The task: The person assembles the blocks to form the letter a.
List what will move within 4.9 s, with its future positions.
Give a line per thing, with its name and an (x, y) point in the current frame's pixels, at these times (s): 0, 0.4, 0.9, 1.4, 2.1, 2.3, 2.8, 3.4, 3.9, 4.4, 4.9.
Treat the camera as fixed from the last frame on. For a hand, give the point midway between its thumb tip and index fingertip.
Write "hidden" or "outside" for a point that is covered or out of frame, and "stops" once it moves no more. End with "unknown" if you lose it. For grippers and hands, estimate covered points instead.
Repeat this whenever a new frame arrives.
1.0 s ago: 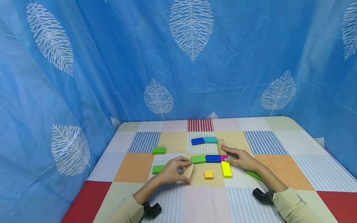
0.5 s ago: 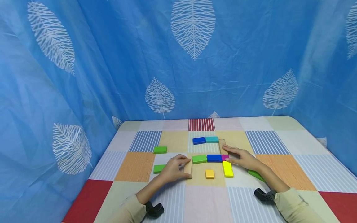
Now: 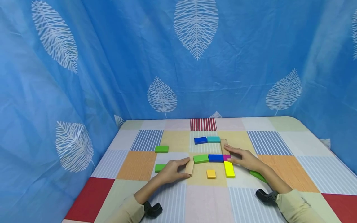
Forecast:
orange-yellow square block: (211, 174) (211, 174) (211, 174) (211, 174) (211, 174) (211, 174) (211, 174) (214, 177) (231, 187) (235, 190) (234, 191)

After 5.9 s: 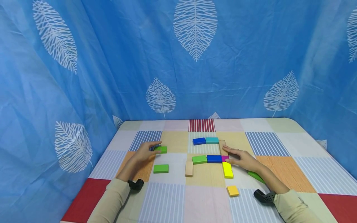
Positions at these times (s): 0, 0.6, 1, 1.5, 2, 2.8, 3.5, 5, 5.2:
green rectangular block: (161, 150) (162, 154) (173, 159) (199, 179) (204, 189) (201, 187) stops
green rectangular block: (161, 168) (161, 168) (161, 168) (161, 168) (161, 168) (161, 168) (161, 169) (212, 176) (215, 178)
left hand: (162, 147) (164, 155) (174, 159) (199, 179) (206, 189) (198, 176) (169, 166) (219, 178) (222, 181)

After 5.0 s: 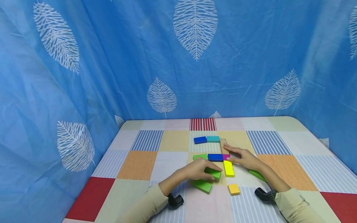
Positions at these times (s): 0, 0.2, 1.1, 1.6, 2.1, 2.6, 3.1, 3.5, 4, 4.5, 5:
green rectangular block: (213, 174) (216, 176) (216, 178) (214, 177) (214, 177) (214, 177) (214, 177) (214, 177) (214, 177) (214, 177) (223, 157)
left hand: (220, 177) (223, 179) (224, 179) (201, 158) (190, 166) stops

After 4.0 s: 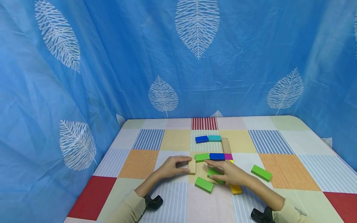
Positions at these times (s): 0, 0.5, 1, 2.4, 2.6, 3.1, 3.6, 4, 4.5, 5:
green rectangular block: (215, 175) (216, 176) (225, 157) (245, 152) stops
right hand: (209, 169) (210, 177) (220, 157) (208, 178) (205, 188) (202, 188) (200, 187) stops

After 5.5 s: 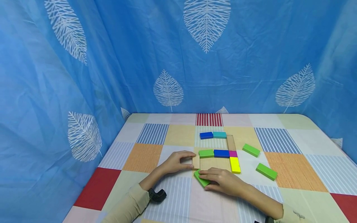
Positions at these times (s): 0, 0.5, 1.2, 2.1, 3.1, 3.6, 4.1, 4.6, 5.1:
green rectangular block: (251, 151) (251, 151) (251, 151) (251, 149) (225, 168) (220, 180) (220, 184) stops
right hand: (203, 184) (203, 184) (203, 183) (247, 145) (226, 168) (218, 182) (217, 186) (217, 188) (229, 172)

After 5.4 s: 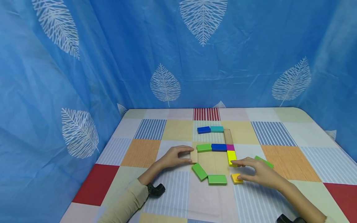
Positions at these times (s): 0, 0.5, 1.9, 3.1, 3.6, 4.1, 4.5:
orange-yellow square block: (237, 178) (239, 176) (248, 172) stops
right hand: (236, 171) (238, 177) (204, 174) (200, 175) (202, 174) (215, 180) (216, 179)

